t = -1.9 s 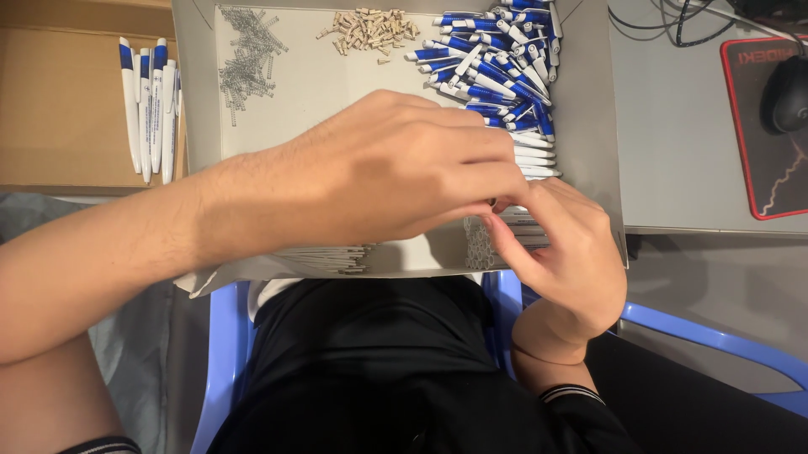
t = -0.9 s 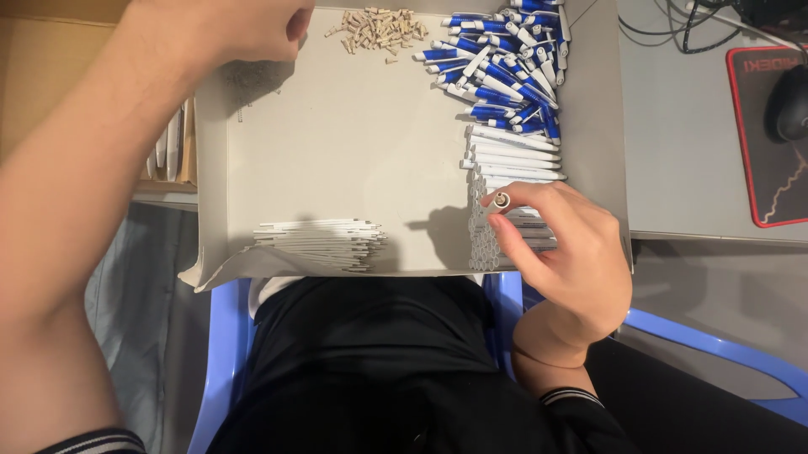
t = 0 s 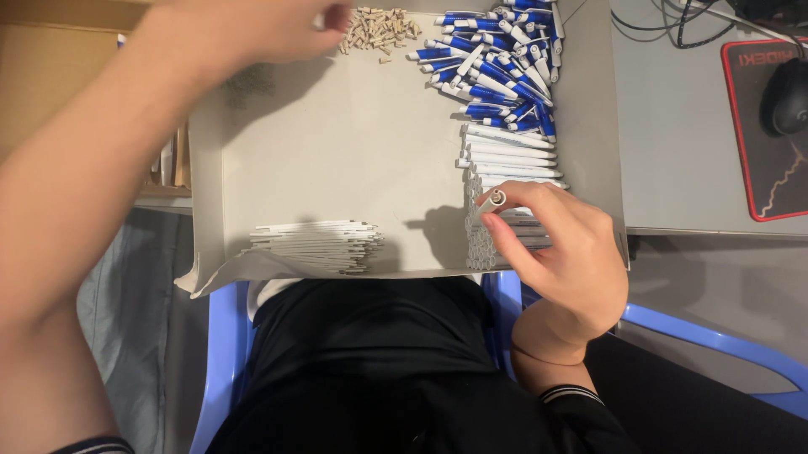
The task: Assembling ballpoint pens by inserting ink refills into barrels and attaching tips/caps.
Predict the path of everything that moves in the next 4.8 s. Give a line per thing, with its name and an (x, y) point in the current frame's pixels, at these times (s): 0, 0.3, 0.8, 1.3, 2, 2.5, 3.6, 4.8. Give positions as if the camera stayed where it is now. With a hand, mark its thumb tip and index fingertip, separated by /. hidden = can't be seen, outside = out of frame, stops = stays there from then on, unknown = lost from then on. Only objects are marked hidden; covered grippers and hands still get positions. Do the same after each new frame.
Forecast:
white pen barrel: (491, 203) (493, 204) (491, 203) (509, 205) (498, 216) (489, 216) (444, 225) (434, 204)
blue and white pen cap: (432, 54) (432, 54) (441, 52) (448, 39) (412, 285) (420, 270) (379, 257) (376, 220)
small beige plunger: (497, 197) (501, 198) (497, 197) (523, 199) (458, 206) (440, 214) hidden hidden
left hand: (296, 31)/(300, 31) (403, 42)/(406, 33) (400, 46)/(386, 50) (400, 28)/(397, 18) (369, 201)/(366, 203) (373, 216)/(374, 215) (405, 241)/(416, 213) (402, 220)/(400, 201)
right hand: (494, 209)/(495, 205) (494, 211)/(494, 206) (493, 211)/(498, 206) (509, 205)/(499, 199) (495, 215)/(481, 210) (490, 215)/(476, 209) (459, 224)/(438, 210) (471, 202)/(456, 196)

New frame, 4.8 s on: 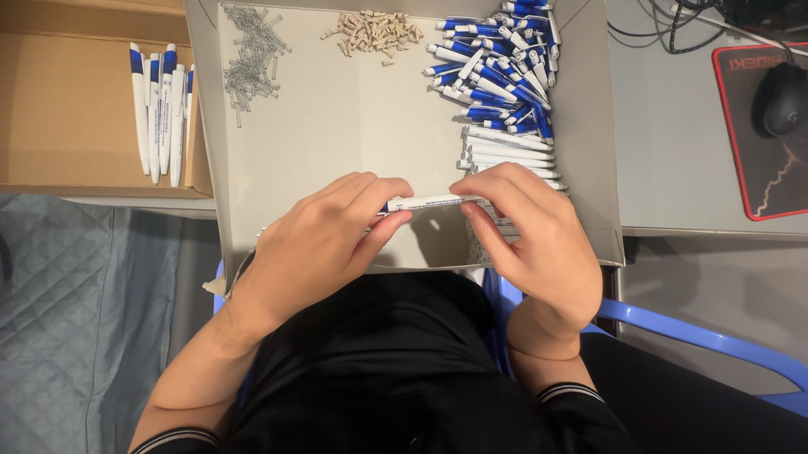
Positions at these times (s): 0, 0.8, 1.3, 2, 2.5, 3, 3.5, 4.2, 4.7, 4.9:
left hand: (405, 217)/(402, 200) (401, 213)/(396, 207) (394, 205)/(387, 205) (403, 216)/(396, 198) (405, 219)/(396, 201) (402, 215)/(396, 203) (387, 206)/(386, 213) (405, 225)/(397, 205) (395, 211)/(388, 215) (400, 216)/(393, 212)
right hand: (471, 199)/(457, 193) (470, 203)/(457, 201) (474, 202)/(468, 195) (473, 200)/(469, 198) (476, 198)/(471, 206) (475, 202)/(473, 217) (465, 212)/(465, 203) (470, 205)/(469, 220) (462, 214)/(458, 210) (463, 212)/(462, 211)

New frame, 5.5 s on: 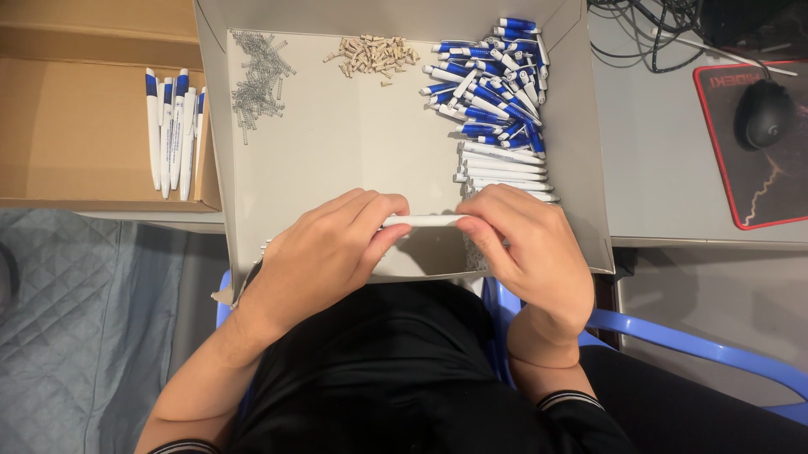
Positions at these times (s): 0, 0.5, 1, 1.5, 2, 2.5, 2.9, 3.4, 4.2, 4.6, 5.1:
white pen barrel: (436, 221) (436, 218) (437, 218) (436, 220) (434, 221) (436, 220) (430, 229) (297, 183) (166, 139) (168, 145) (166, 147)
blue and white pen cap: hidden hidden hidden hidden hidden hidden (364, 225) (252, 147) (138, 68) (146, 73) (164, 73)
right hand: (465, 213)/(465, 228) (459, 219)/(461, 218) (454, 220)/(456, 219) (460, 218)/(458, 221) (464, 216)/(466, 231) (456, 223)/(456, 224) (462, 238)/(455, 220) (683, 355)/(599, 298) (642, 361)/(595, 361) (724, 428)/(684, 445) (624, 227)/(595, 219)

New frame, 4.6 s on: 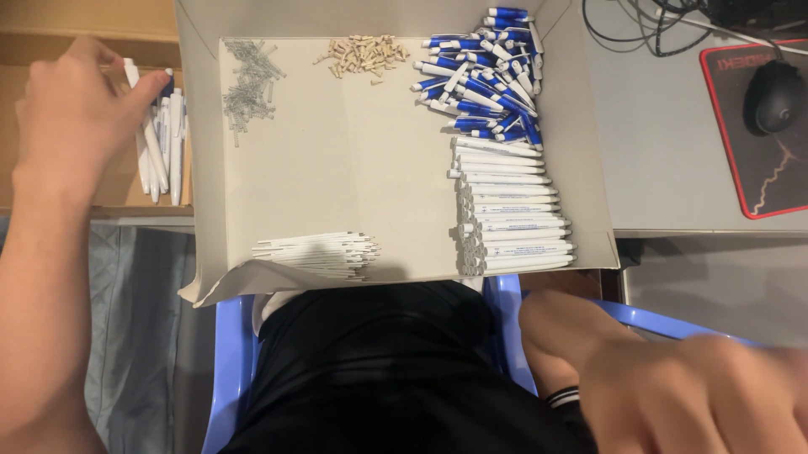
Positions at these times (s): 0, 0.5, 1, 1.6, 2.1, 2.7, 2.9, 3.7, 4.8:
blue and white pen cap: (131, 73) (149, 73) (152, 75) (159, 78) stops
thin white ink refill: hidden hidden hidden hidden hidden (428, 176) (453, 174) (475, 185) (464, 190)
left hand: (161, 75)/(115, 72) (166, 75)/(121, 74) (188, 72)/(188, 72) (299, 214)/(296, 220) (301, 217)/(300, 219) (407, 197)/(415, 182) (442, 202)/(439, 183) unknown
right hand: (715, 434)/(674, 449) (615, 222)/(586, 213) (513, 187)/(511, 181) (508, 191)/(505, 180) (506, 193)/(503, 179) (451, 203)/(451, 190) (442, 209)/(449, 202) (470, 197)/(461, 211) (461, 202)/(457, 217)

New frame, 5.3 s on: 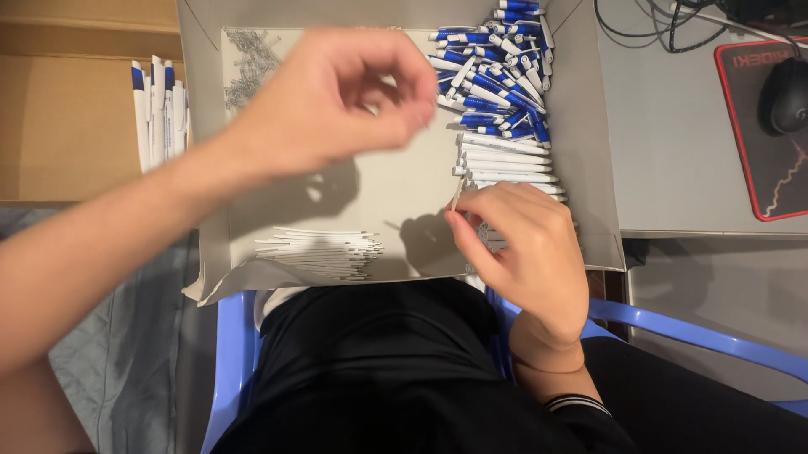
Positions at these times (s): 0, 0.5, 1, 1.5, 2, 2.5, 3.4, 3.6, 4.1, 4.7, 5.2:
thin white ink refill: (457, 195) (449, 199) (450, 199) (453, 196) (455, 196) (469, 190) (570, 158) (570, 152) (557, 149) (555, 153) (540, 166)
small metal spring: hidden (455, 171) (457, 174) (457, 168) (458, 174) (477, 176) (601, 128) (599, 121) (578, 114) (574, 122) (548, 140)
white pen barrel: hidden hidden hidden hidden hidden hidden (505, 139) (505, 139) (505, 139) (510, 133) (439, 115)
left hand: (427, 115)/(426, 112) (461, 172)/(454, 169) (462, 174)/(455, 172) (454, 174)/(451, 170) (457, 177)/(452, 167) (467, 186)/(464, 182) (503, 386)/(499, 378) (458, 129)/(454, 145) (450, 121)/(458, 121) (464, 119)/(468, 108) (424, 137)/(444, 127)
right hand: (455, 208)/(457, 220) (449, 213)/(453, 222) (450, 213)/(451, 220) (453, 211)/(456, 217) (456, 210)/(456, 210) (467, 206)/(463, 209) (545, 172)/(538, 185) (548, 169)/(539, 178) (543, 169)/(540, 163) (542, 169)/(541, 171) (535, 185)/(526, 187)

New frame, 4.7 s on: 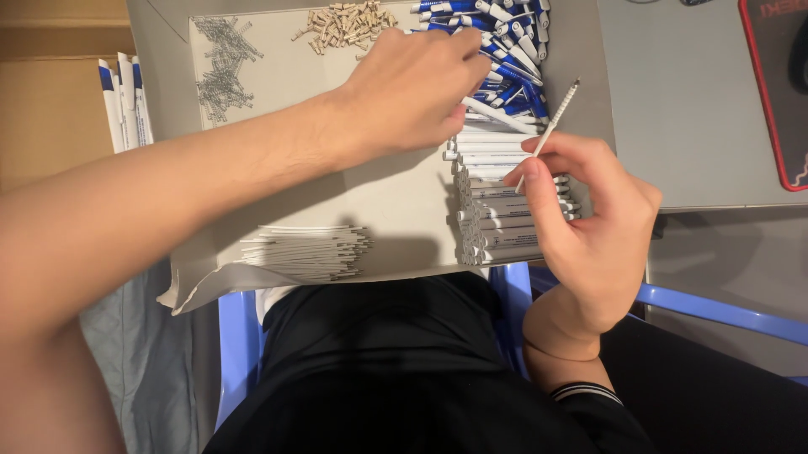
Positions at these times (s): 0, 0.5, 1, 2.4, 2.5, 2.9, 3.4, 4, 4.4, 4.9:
thin white ink refill: (548, 135) (530, 151) (407, 220) hidden hidden hidden hidden hidden hidden hidden
small metal spring: (568, 98) (537, 121) (381, 218) hidden hidden hidden hidden hidden hidden hidden
white pen barrel: (497, 115) (343, 120) (185, 256) (217, 229) (210, 246) (258, 204) (263, 200) (269, 196) (272, 193) (147, 218)
blue and white pen cap: hidden hidden hidden hidden hidden hidden (453, 77) (430, 96) (409, 112) (373, 140)
left hand: (453, 100)/(457, 87) (388, 130)/(410, 117) (304, 234)/(297, 218) (328, 204)/(327, 171) (322, 202)/(328, 181) (328, 196)/(329, 177) (323, 197)/(331, 191) (327, 197)/(329, 200) (329, 195)/(328, 186) (297, 194)/(309, 157)
right hand: (534, 154)/(534, 156) (525, 173)/(516, 176) (434, 215)/(422, 214) (418, 54)/(413, 39) (437, 75)/(430, 61) (448, 96)/(448, 97) (445, 77)/(451, 81) (373, 37)/(370, 38) (371, 55)/(381, 52) (337, 151)/(347, 167)

